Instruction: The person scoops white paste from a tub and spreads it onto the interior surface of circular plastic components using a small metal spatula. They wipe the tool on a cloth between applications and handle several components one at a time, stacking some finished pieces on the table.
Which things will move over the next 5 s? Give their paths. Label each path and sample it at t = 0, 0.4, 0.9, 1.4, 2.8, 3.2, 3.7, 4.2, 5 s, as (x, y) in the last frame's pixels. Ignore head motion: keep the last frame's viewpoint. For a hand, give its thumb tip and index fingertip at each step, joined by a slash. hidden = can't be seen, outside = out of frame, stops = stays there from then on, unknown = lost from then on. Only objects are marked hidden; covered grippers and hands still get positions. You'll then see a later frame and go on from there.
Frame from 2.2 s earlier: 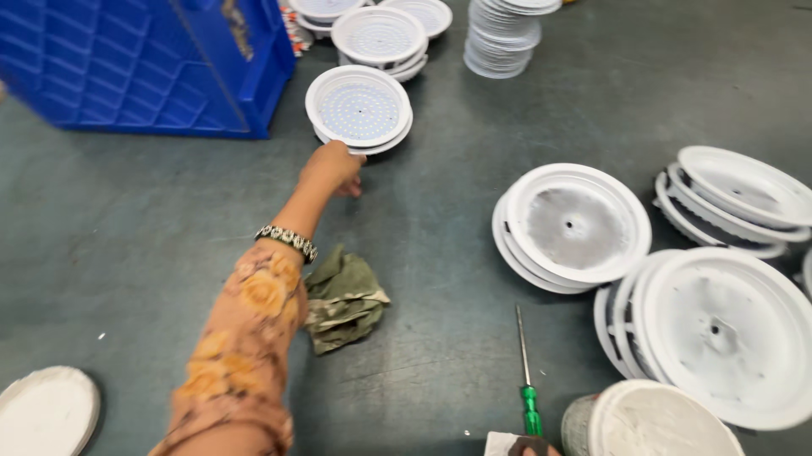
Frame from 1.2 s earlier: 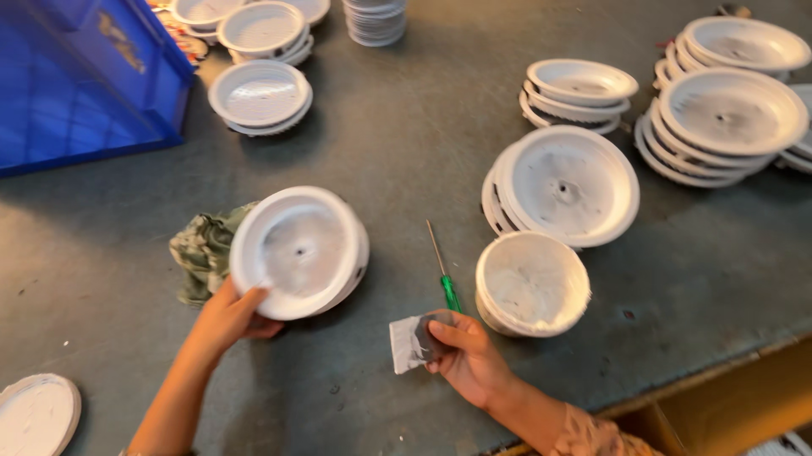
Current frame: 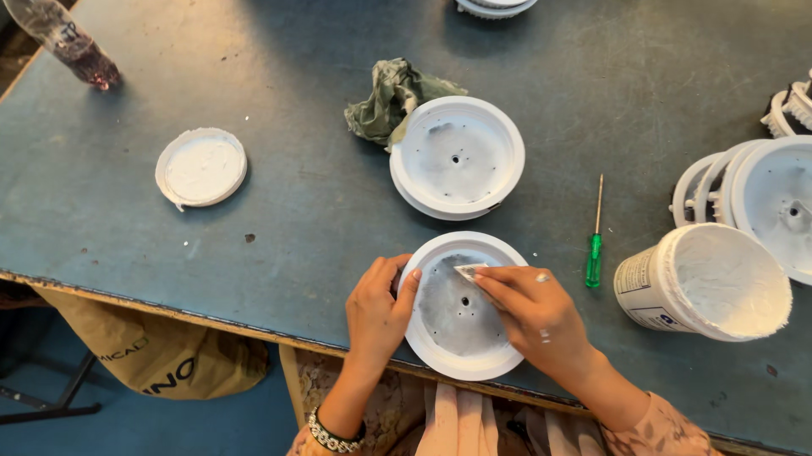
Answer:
small metal spatula: (477, 274) (459, 275) (495, 300) (520, 309) (758, 266) (719, 261) (684, 284) (689, 298) (743, 305)
white round plastic housing: (466, 304) (467, 304) (466, 306) (471, 315) (472, 325) (472, 324) (472, 320) (475, 322) (479, 326)
left hand: (420, 271)/(413, 261) (413, 275)/(412, 264) (413, 276)/(413, 268) (417, 282)/(415, 272) (412, 290)/(411, 275) (413, 292)/(410, 277) (416, 292)/(412, 275) (415, 292)/(412, 276) (424, 291)/(421, 274)
right hand: (500, 299)/(482, 276) (482, 310)/(464, 281) (512, 340)/(492, 311) (544, 326)/(535, 306) (793, 295)/(775, 268) (732, 279)/(724, 262) (692, 290)/(691, 282) (710, 306)/(683, 294) (686, 300)/(677, 287)

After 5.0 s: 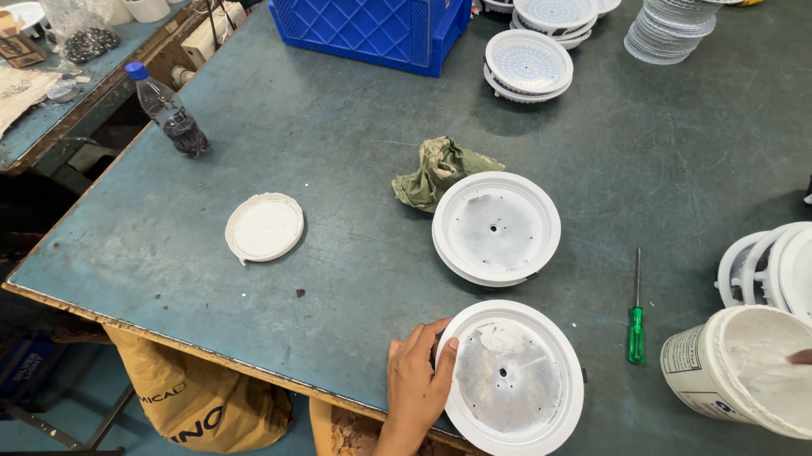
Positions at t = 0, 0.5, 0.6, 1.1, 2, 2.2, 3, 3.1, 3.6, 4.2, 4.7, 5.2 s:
small metal spatula: (797, 375) outside outside (782, 371) outside outside (471, 335) (473, 345) (641, 378) (601, 370) (647, 408) (669, 360)
green patterned cloth: (435, 174) (435, 174) (435, 174) (435, 174) (435, 174) (435, 174) (435, 174) (435, 152) (370, 229) (452, 336) (471, 342) (446, 329)
left hand: (455, 340)/(453, 324) (457, 344)/(454, 324) (451, 342)/(447, 324) (444, 342)/(444, 330) (442, 338)/(441, 326) (446, 335)/(445, 322) (401, 191)/(411, 169) (407, 178)/(419, 154) (356, 250)/(365, 234) (431, 332)/(452, 313) (457, 351)/(477, 341) (419, 325)/(431, 311)
right hand: (735, 367)/(725, 353) outside outside outside/(802, 373) outside outside (499, 351)/(479, 341) (500, 359)/(478, 351) (623, 339)/(620, 344) (592, 356)/(582, 348) (611, 387)/(615, 396) (651, 341)/(648, 348)

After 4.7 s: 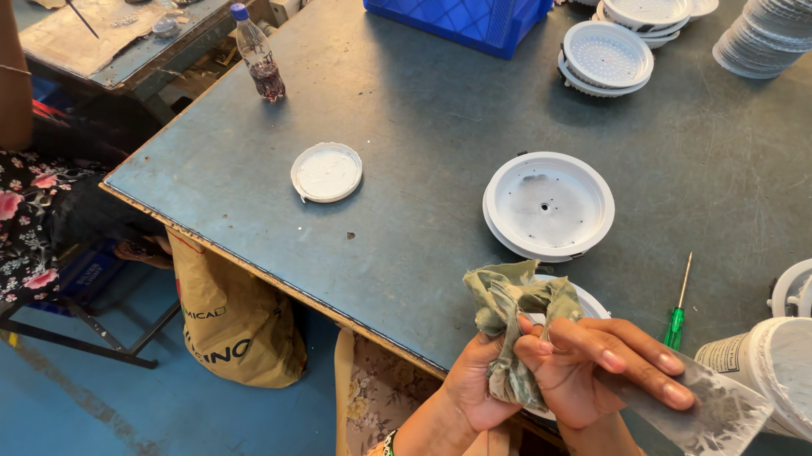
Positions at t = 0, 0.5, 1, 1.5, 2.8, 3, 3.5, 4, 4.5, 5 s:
small metal spatula: (704, 405) (728, 371) (681, 281) (682, 289) (658, 292) (652, 295) (644, 300) (647, 303) (643, 315) (588, 333)
green patterned cloth: (518, 323) (494, 307) (446, 277) (394, 331) (459, 283) (457, 283) (444, 296) (455, 292) (460, 290) (443, 288)
left hand: (504, 328)/(524, 323) (471, 296)/(482, 287) (436, 300)/(418, 295) (381, 333)/(365, 292) (498, 293)/(498, 288) (504, 293)/(500, 287) (499, 287)/(494, 284) (498, 290)/(495, 285) (500, 284)/(499, 277) (508, 302)/(509, 290)
right hand: (668, 381)/(672, 389) (712, 351)/(709, 356) (699, 285)/(684, 278) (703, 292)/(690, 289) (675, 299)/(668, 284) (672, 299)/(665, 284) (664, 303)/(662, 290) (668, 303)/(664, 292) (664, 312)/(656, 304) (611, 347)/(603, 328)

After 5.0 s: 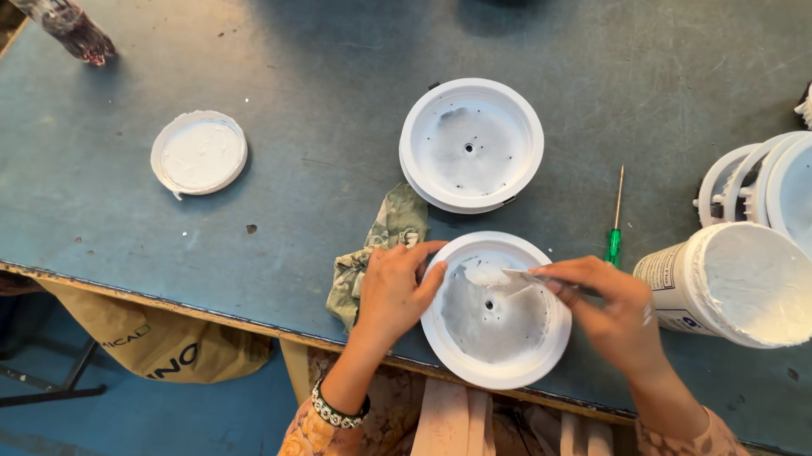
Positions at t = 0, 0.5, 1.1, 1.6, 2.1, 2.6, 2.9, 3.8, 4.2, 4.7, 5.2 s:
small metal spatula: (533, 277) (471, 273) (466, 275) (466, 298) (486, 276) (503, 277) (508, 291) (508, 317) (492, 282) (503, 318) (532, 298)
white round plastic housing: (495, 309) (488, 308) (483, 299) (482, 298) (478, 299) (477, 298) (482, 299) (480, 301) (476, 302) (479, 305) (498, 310)
left hand: (445, 265)/(444, 249) (448, 264)/(443, 252) (438, 263)/(436, 249) (433, 261)/(431, 248) (432, 263)/(431, 249) (431, 263)/(430, 249) (430, 264)/(429, 250) (429, 266)/(427, 250) (428, 265)/(426, 250) (426, 266)/(424, 253) (440, 276)/(420, 286)
right hand: (557, 288)/(547, 270) (497, 284)/(483, 265) (495, 294)/(479, 276) (489, 321)/(465, 298) (513, 295)/(488, 278) (530, 300)/(508, 282) (528, 326)/(505, 302) (537, 338)/(509, 317) (524, 305)/(501, 283) (541, 345)/(514, 319) (552, 307)/(542, 291)

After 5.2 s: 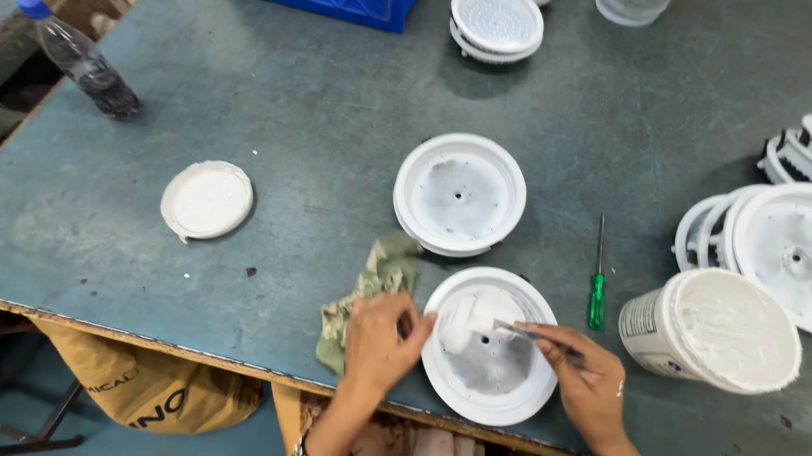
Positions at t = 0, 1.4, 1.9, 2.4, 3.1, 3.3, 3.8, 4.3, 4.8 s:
small metal spatula: (523, 333) (476, 312) (501, 349) (486, 318) (479, 324) (489, 352) (549, 344) (561, 306) (552, 313)
white round plastic housing: (490, 345) (472, 349) (472, 347) (470, 348) (475, 348) (474, 344) (483, 342) (515, 318) (512, 322)
left hand: (434, 312)/(414, 321) (426, 309)/(426, 289) (427, 310)/(428, 293) (426, 309)/(426, 294) (429, 306)/(428, 293) (426, 304)/(425, 290) (429, 302)/(432, 291) (455, 343)/(449, 342) (454, 284)/(443, 263)
right hand: (542, 342)/(532, 326) (508, 336)/(483, 314) (530, 373)/(501, 351) (522, 337)/(495, 315) (515, 341)/(489, 321) (526, 374)/(494, 349) (576, 347)/(568, 332) (586, 313)/(582, 304) (570, 319)/(572, 307)

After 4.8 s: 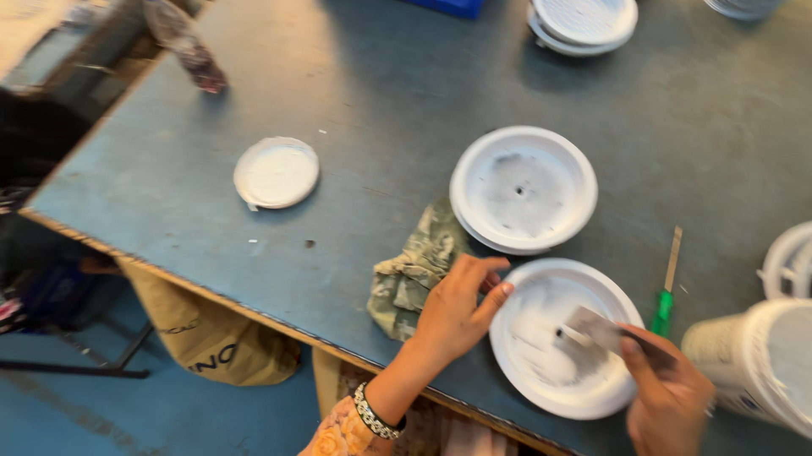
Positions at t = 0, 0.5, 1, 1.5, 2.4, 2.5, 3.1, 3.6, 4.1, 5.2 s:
small metal spatula: (606, 334) (596, 330) (574, 341) (604, 385) outside outside (576, 344) (560, 359) (551, 360) (545, 381)
white round plastic housing: (566, 337) (549, 362) (544, 358) (542, 355) (530, 355) (530, 356) (537, 348) stops
left hand: (508, 287)/(500, 264) (515, 309)/(510, 293) (507, 311)/(507, 294) (501, 308)/(500, 292) (492, 308)/(490, 291) (493, 309)/(490, 292) (499, 301)/(499, 286) stops
right hand: (627, 345)/(630, 332) (620, 355)/(613, 338) (591, 377)/(573, 351) (663, 432)/(634, 399) outside outside (617, 380)/(595, 354) (578, 404)/(559, 365) (568, 405)/(551, 367) (585, 411)/(560, 376)

